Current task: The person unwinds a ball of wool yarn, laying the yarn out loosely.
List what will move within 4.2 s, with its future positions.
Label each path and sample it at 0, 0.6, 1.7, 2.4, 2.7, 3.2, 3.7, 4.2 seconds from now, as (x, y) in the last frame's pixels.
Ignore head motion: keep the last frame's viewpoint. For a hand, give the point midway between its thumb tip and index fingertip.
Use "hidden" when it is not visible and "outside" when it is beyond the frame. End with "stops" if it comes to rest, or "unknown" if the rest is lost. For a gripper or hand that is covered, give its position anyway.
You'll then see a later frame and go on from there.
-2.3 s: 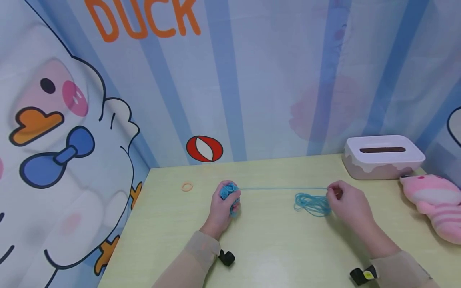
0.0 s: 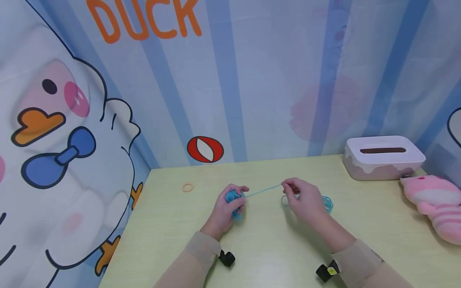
right hand: (278, 183) (302, 179) (313, 188) (249, 196) (256, 195) (285, 188) (312, 187) (320, 191)

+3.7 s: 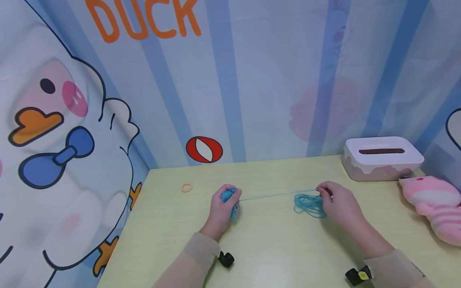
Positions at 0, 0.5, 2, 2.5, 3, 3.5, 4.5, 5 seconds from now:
loose loops of blue yarn: (311, 205) (312, 205) (309, 197) (310, 197) (304, 196) (309, 196) stops
right hand: (311, 187) (319, 192) (254, 193) (258, 190) (296, 177) (318, 180) (278, 187) (245, 197)

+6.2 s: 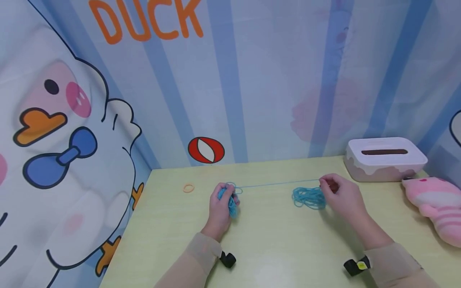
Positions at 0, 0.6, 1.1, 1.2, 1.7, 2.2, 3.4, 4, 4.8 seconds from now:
right hand: (312, 178) (315, 185) (261, 186) (252, 188) (256, 187) (292, 177) (315, 181) (247, 191) (286, 178)

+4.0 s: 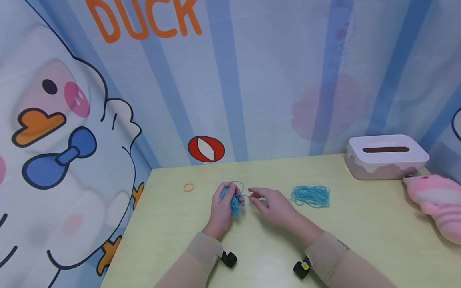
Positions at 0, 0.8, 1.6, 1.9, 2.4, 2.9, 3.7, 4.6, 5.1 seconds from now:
right hand: (247, 190) (287, 177) (322, 181) (319, 183) (253, 188) (254, 188) (312, 173) (316, 179) (258, 188)

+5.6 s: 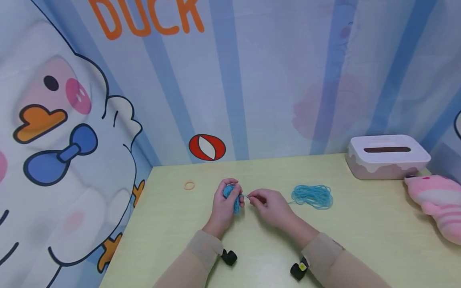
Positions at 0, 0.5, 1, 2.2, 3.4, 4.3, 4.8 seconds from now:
right hand: (247, 193) (271, 181) (299, 174) (306, 180) (274, 184) (320, 178) (319, 185)

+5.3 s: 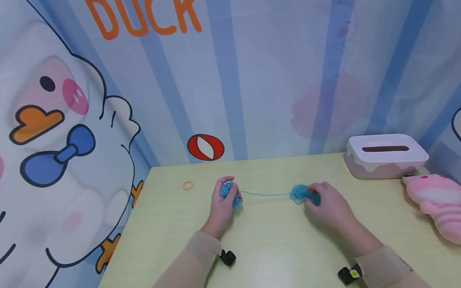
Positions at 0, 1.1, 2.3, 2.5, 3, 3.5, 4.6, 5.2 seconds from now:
loose loops of blue yarn: (306, 194) (307, 184) (305, 184) (306, 184) (307, 185) (309, 183) (311, 184) (304, 186)
right hand: (301, 192) (250, 186) (303, 181) (313, 181) (317, 187) (284, 185) (266, 180) (305, 174)

